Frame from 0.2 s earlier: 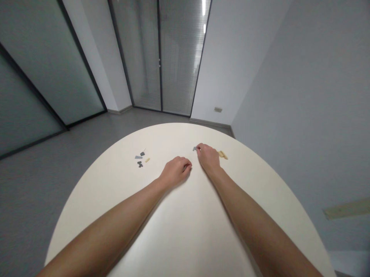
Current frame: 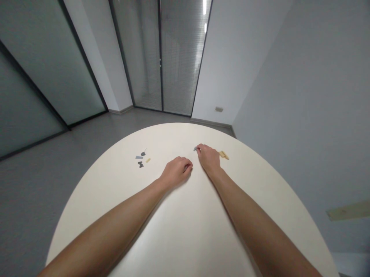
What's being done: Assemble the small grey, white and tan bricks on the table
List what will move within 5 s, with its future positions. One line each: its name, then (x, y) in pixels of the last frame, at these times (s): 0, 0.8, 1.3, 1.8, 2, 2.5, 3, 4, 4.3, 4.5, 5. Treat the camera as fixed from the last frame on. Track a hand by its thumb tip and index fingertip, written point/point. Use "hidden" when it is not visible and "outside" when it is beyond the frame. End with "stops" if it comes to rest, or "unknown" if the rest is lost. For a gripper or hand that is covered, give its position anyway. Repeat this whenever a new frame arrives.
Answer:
small white brick: (146, 150) (146, 150) (146, 150) (146, 150) (146, 150) hidden hidden (196, 165) (195, 163) stops
left hand: (191, 167)/(192, 169) (191, 166)/(192, 169) (191, 167)/(192, 169) (190, 168)/(191, 168) (184, 164)/(182, 161) (159, 154)/(150, 148) (177, 160)/(174, 157) (192, 166)/(193, 165) (191, 166)/(192, 163) stops
right hand: (199, 149)/(198, 149) (199, 149)/(198, 149) (199, 162)/(197, 162) (199, 170)/(197, 163) (199, 170)/(197, 164) (199, 170)/(197, 164) (198, 169)/(196, 164) (199, 165)/(198, 164) (199, 165)/(197, 162) stops

